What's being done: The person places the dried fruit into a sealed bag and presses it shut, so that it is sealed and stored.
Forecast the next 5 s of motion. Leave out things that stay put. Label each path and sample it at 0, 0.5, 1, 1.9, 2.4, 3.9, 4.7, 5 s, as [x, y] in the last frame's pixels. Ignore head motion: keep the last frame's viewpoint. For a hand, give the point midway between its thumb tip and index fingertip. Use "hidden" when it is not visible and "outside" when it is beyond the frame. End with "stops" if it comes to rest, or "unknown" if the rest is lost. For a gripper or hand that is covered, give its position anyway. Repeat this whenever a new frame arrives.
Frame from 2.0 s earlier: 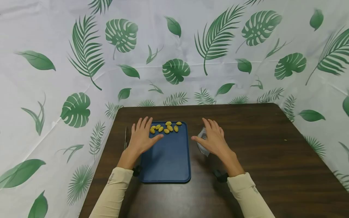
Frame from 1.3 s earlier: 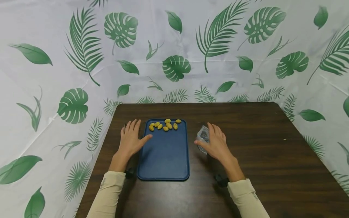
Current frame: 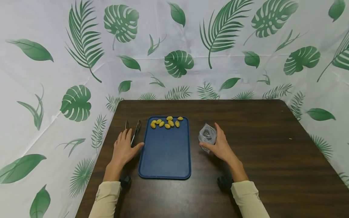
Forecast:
metal tongs: [131, 137] [131, 137] [131, 137] [131, 136] [131, 135] [137, 131] [140, 131] [141, 132]
left hand: [138, 135] [131, 138] [129, 140] [131, 143] [128, 142] [139, 134] [141, 134] [142, 134]

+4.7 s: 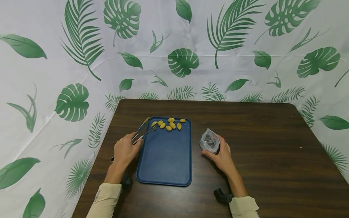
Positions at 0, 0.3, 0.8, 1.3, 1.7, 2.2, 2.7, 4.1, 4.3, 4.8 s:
metal tongs: [138, 137] [139, 137] [140, 138] [141, 138] [140, 138] [140, 138] [142, 135] [151, 136] [154, 137] [161, 138]
yellow dried fruit: [154, 128] [154, 128] [154, 128] [154, 126] [154, 126] [155, 124] [158, 120] [170, 121] [173, 122] [182, 125]
left hand: [141, 136] [142, 137] [143, 136] [143, 137] [143, 138] [143, 137] [145, 135] [156, 135] [159, 137] [166, 138]

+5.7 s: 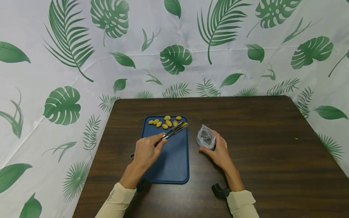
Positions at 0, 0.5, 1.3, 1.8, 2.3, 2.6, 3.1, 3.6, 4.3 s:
metal tongs: [164, 137] [167, 138] [175, 139] [178, 138] [181, 138] [183, 138] [185, 138] [182, 137] [175, 136]
yellow dried fruit: [185, 125] [189, 126] [198, 128] [200, 128] [204, 129] [206, 130] [207, 130] [203, 137] [203, 137]
left hand: [168, 137] [172, 138] [180, 138] [183, 138] [187, 138] [189, 138] [191, 138] [187, 137] [180, 136]

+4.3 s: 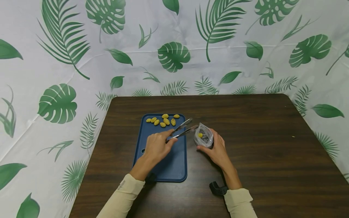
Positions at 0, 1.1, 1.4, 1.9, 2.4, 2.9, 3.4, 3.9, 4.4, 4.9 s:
metal tongs: [173, 134] [166, 134] [162, 133] [159, 132] [156, 132] [154, 132] [152, 132] [151, 133] [150, 134] [150, 135]
left hand: [178, 135] [169, 134] [166, 133] [163, 131] [160, 131] [158, 131] [156, 131] [154, 132] stops

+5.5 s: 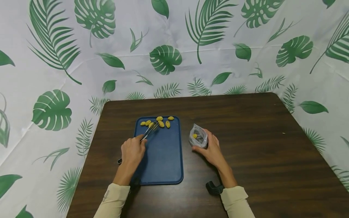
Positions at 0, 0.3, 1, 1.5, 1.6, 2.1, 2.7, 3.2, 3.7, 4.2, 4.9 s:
metal tongs: [144, 137] [143, 136] [144, 136] [146, 134] [146, 134] [148, 134] [153, 134] [156, 135] [159, 136] [162, 137] [168, 138]
yellow dried fruit: [156, 125] [156, 123] [159, 120] [161, 118] [161, 118] [165, 119] [170, 119] [174, 121] [177, 123] [181, 124] [186, 126]
left hand: [147, 137] [147, 136] [149, 134] [150, 133] [150, 133] [153, 133] [157, 134] [160, 134] [164, 135] [168, 135] [173, 137]

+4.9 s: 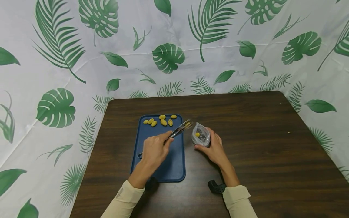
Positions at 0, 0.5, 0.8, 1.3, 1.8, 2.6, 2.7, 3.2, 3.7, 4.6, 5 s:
metal tongs: [170, 136] [174, 137] [175, 137] [178, 137] [180, 138] [177, 134] [176, 134] [170, 133] [164, 132] [161, 130] [161, 129]
yellow dried fruit: [189, 125] [191, 125] [193, 126] [195, 127] [198, 128] [202, 138] stops
left hand: [175, 136] [179, 136] [180, 137] [183, 137] [185, 137] [182, 134] [180, 133] [175, 133] [169, 131] [165, 128] [164, 128]

